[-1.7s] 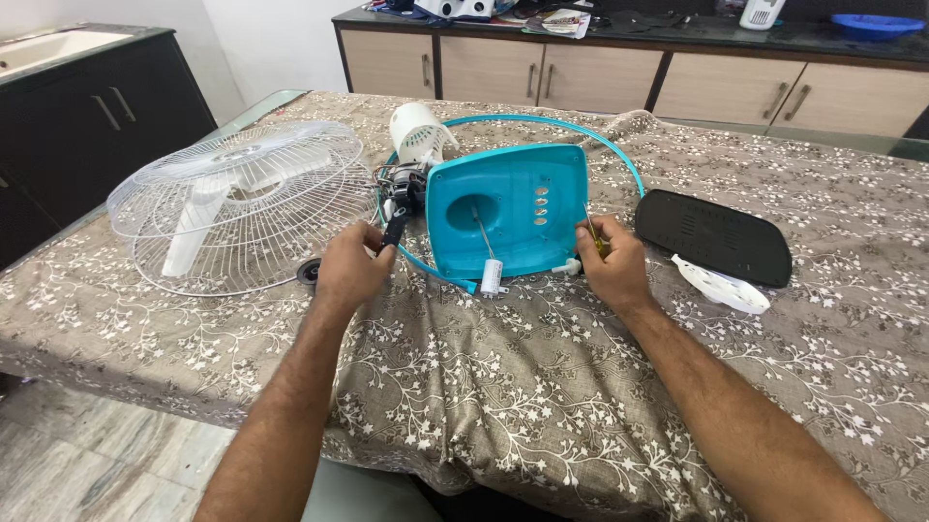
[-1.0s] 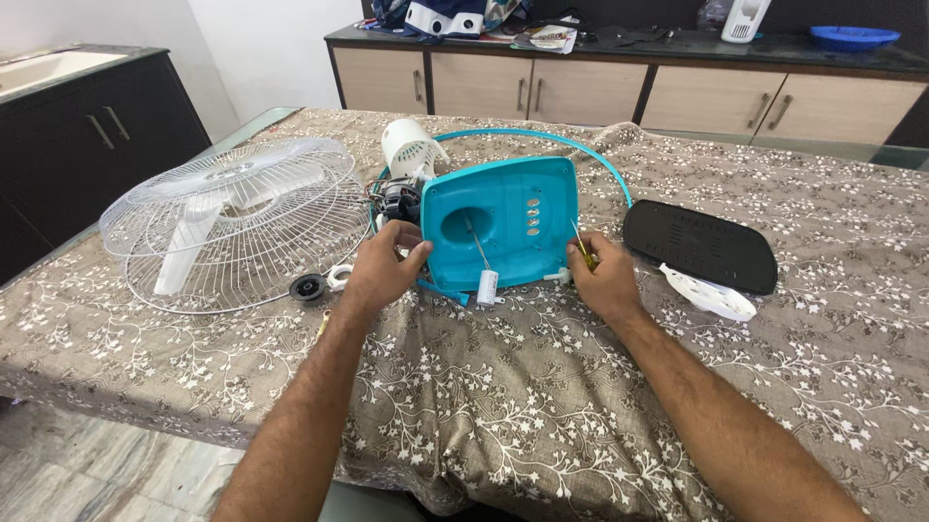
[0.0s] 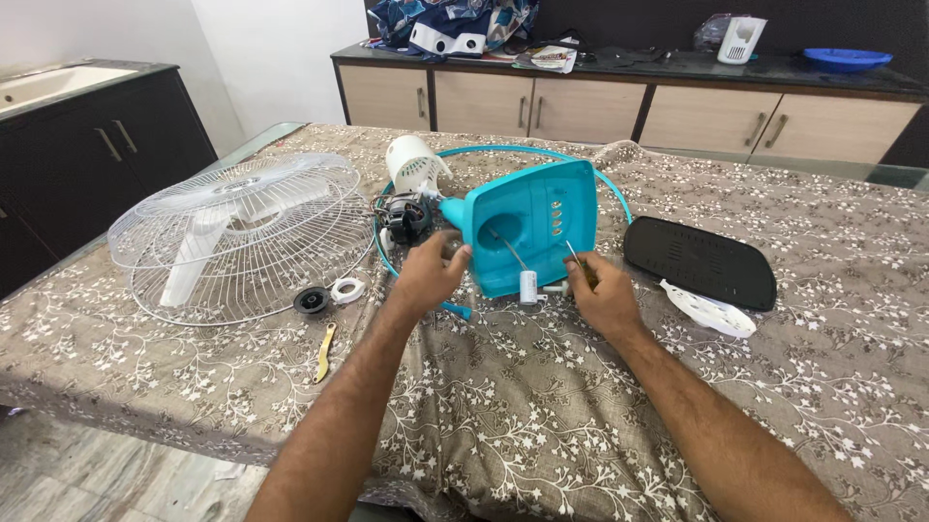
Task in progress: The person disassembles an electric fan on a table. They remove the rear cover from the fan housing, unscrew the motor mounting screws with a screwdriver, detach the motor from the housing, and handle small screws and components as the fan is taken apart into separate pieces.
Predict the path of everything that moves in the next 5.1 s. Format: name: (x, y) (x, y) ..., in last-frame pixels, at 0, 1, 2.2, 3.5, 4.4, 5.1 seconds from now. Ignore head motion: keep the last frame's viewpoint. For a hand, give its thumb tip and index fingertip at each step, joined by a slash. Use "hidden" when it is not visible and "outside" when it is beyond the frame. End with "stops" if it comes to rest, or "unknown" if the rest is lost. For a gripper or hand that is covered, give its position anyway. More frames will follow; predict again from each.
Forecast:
teal fan base with stand: (528, 226) (533, 206) (541, 201) (555, 198) stops
yellow-handled screwdriver: (584, 268) (590, 265) (542, 243) (606, 229) (574, 283) (572, 283)
black push-button switch block: hidden (415, 277) (415, 277) (481, 267) (490, 267) (490, 267)
left hand: (467, 253)/(457, 238) (513, 246)/(485, 227) (518, 258)/(499, 221) (481, 278)/(462, 262) (416, 326)/(402, 286) (441, 386)/(430, 320)
right hand: (569, 267)/(566, 262) (566, 270)/(583, 264) (525, 249)/(532, 243) (591, 225)/(602, 230) (561, 290)/(570, 278) (562, 291)/(570, 283)

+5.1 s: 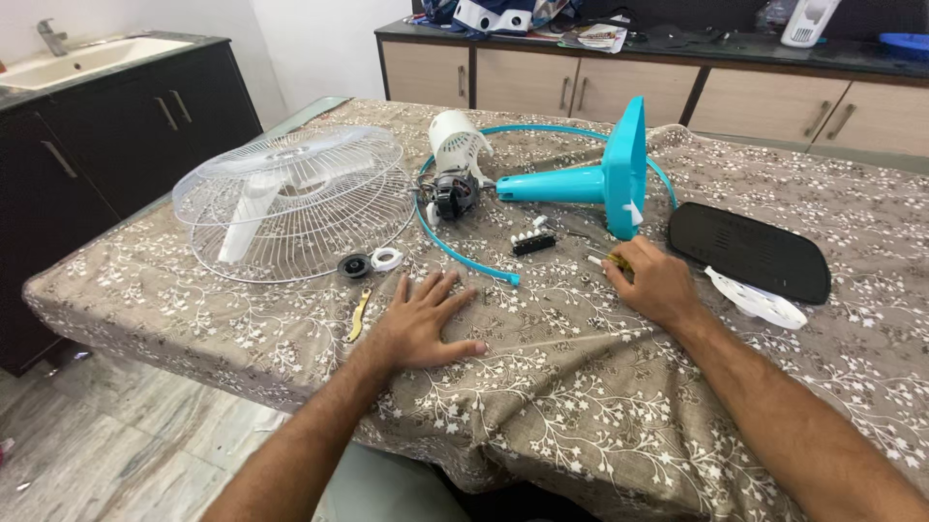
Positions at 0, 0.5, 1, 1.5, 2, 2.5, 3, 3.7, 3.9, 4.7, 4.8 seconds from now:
yellow-handled screwdriver: (617, 261) (618, 257) (618, 260) (622, 256) (626, 256) (621, 255) (619, 249) (627, 244) (626, 248) stops
round black knob: (354, 265) (356, 265) (373, 255) (357, 254) (360, 265) stops
left hand: (481, 349)/(471, 288) (374, 284)/(350, 259) (377, 266)/(371, 258) (351, 261)/(357, 257) (353, 279)/(360, 265) (363, 252)/(357, 215) (436, 228)/(428, 212) (455, 206)/(433, 204) (450, 203)/(431, 204) (449, 209)/(434, 215) (453, 205)/(436, 216)
right hand: (606, 268)/(615, 261) (607, 265)/(616, 259) (609, 262)/(617, 256) (610, 261)/(617, 256) (615, 258)/(623, 253) (613, 256)/(615, 251) (609, 256)/(612, 249) (621, 250)/(622, 245) stops

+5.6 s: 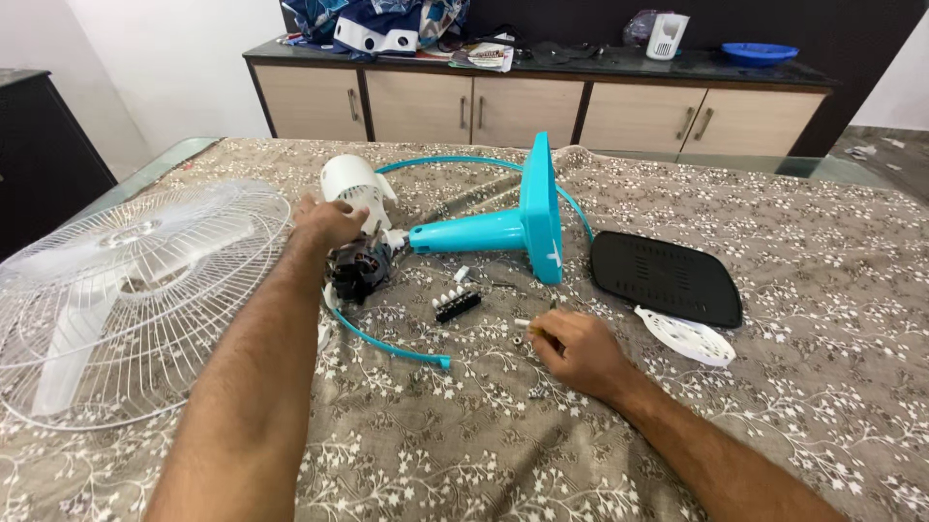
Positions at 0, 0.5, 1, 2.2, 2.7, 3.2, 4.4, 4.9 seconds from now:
yellow-handled screwdriver: (539, 329) (536, 341) (542, 313) (516, 310) (507, 316) (500, 316) (499, 314) (505, 305)
fan motor: (360, 268) (360, 268) (360, 268) (375, 253) (377, 261) (352, 287) (370, 354) (376, 302)
white vented motor cover: (356, 188) (344, 191) (409, 178) (463, 278) (458, 280) (454, 277) (464, 270) (478, 257)
left hand: (364, 214)/(347, 212) (323, 201)/(303, 168) (372, 192)/(358, 164) (386, 272)/(348, 260) (382, 285)/(352, 263) (361, 317)/(329, 303) (364, 401)/(343, 371) (380, 331)/(352, 309)
right hand: (532, 339)/(532, 332) (530, 351)/(530, 346) (535, 317)/(537, 311) (494, 312)/(492, 294) (485, 321)/(488, 295) (490, 324)/(489, 285) (504, 320)/(502, 283) (512, 308)/(522, 316)

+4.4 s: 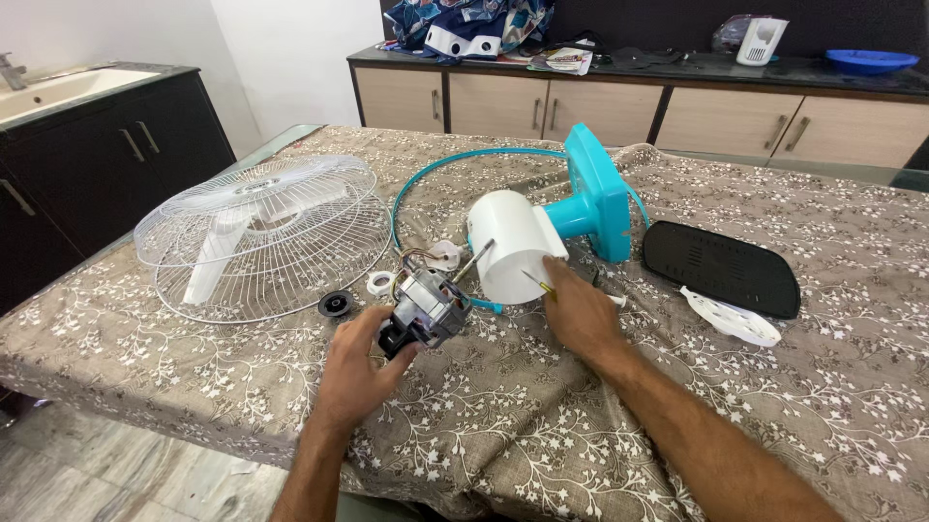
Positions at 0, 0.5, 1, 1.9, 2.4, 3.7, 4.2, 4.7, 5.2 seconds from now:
yellow-handled screwdriver: (546, 287) (551, 282) (538, 233) (571, 229) (699, 214) (546, 249) (551, 253) (552, 262) (545, 269)
fan motor: (427, 307) (434, 262) (449, 252) (464, 265) (463, 266) (462, 258) (455, 260) (493, 263) (492, 263)
white vented motor cover: (514, 245) (526, 234) (521, 190) (536, 227) (635, 209) (679, 221) stops
small white gear: hidden hidden hidden hidden (562, 257) hidden (527, 241) (522, 255) (514, 263)
left hand: (417, 350)/(400, 322) (433, 291)/(409, 270) (452, 287)/(433, 267) (470, 297)/(434, 262) (470, 294)/(435, 261) (451, 296)/(442, 266) (425, 281)/(423, 265) (478, 306)/(479, 264) (479, 295)/(474, 267)
right hand: (550, 293)/(550, 258) (558, 285)/(566, 294) (545, 232)/(552, 235) (565, 242)/(572, 220) (676, 208)/(679, 194) (556, 252)/(560, 250) (532, 246)/(531, 240) (531, 257)/(524, 251) (527, 268)/(519, 266)

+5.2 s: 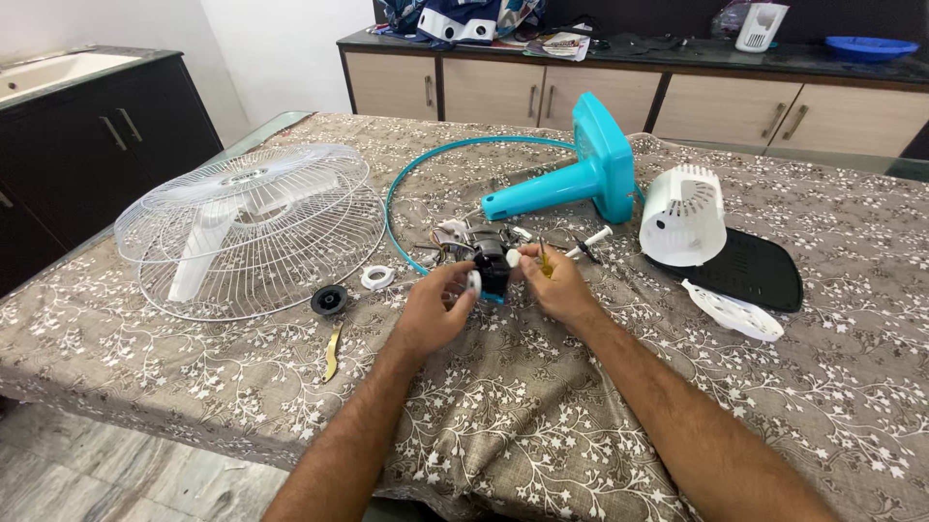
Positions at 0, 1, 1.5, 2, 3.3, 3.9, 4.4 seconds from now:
yellow-handled screwdriver: (544, 264) (532, 265) (486, 290) (509, 281) (436, 267) (444, 259) (444, 259)
fan motor: (489, 258) (449, 254) (449, 254) (449, 254) (430, 249) (427, 257) (427, 259)
small white gear: (512, 258) (498, 261) hidden hidden (427, 258) hidden hidden
left hand: (476, 291)/(471, 263) (425, 264)/(418, 246) (412, 276)/(389, 265) (401, 348)/(409, 330) (424, 275)/(414, 250) (427, 275)/(417, 253) (430, 265)/(418, 248)
right hand: (525, 263)/(518, 260) (505, 264)/(498, 256) (472, 292)/(469, 285) (490, 284)/(486, 281) (431, 269)/(434, 252) (436, 262)/(439, 244) (437, 262)/(439, 245)

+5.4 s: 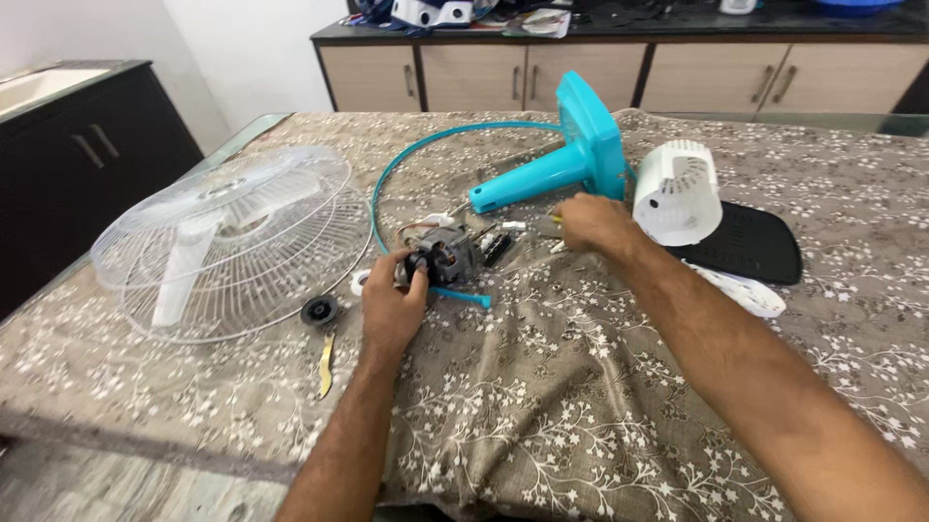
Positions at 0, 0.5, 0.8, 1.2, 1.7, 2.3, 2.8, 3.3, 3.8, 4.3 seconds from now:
yellow-handled screwdriver: (556, 219) (582, 207) (542, 242) (578, 227) (545, 273) (486, 272) (482, 269) (457, 278) (482, 278) (547, 250)
white shaft with black plate: (556, 229) (546, 224) (538, 286) (509, 288) (504, 284) (450, 281) stops
left hand: (422, 265)/(409, 249) (423, 271)/(409, 254) (422, 272)/(409, 254) (422, 271)/(409, 255) (421, 271)/(408, 255) (425, 282)/(411, 253) (423, 282)/(410, 254) (433, 295)/(420, 256) (429, 281)/(418, 245) (432, 284)/(437, 254)
right hand: (575, 238)/(559, 225) (563, 228)/(551, 206) (523, 255)/(512, 250) (560, 239)/(546, 231) (528, 289)/(530, 287) (476, 292)/(482, 291) (473, 284)/(483, 291) (450, 285)/(463, 291) (460, 281)/(462, 276) (528, 258)/(533, 270)

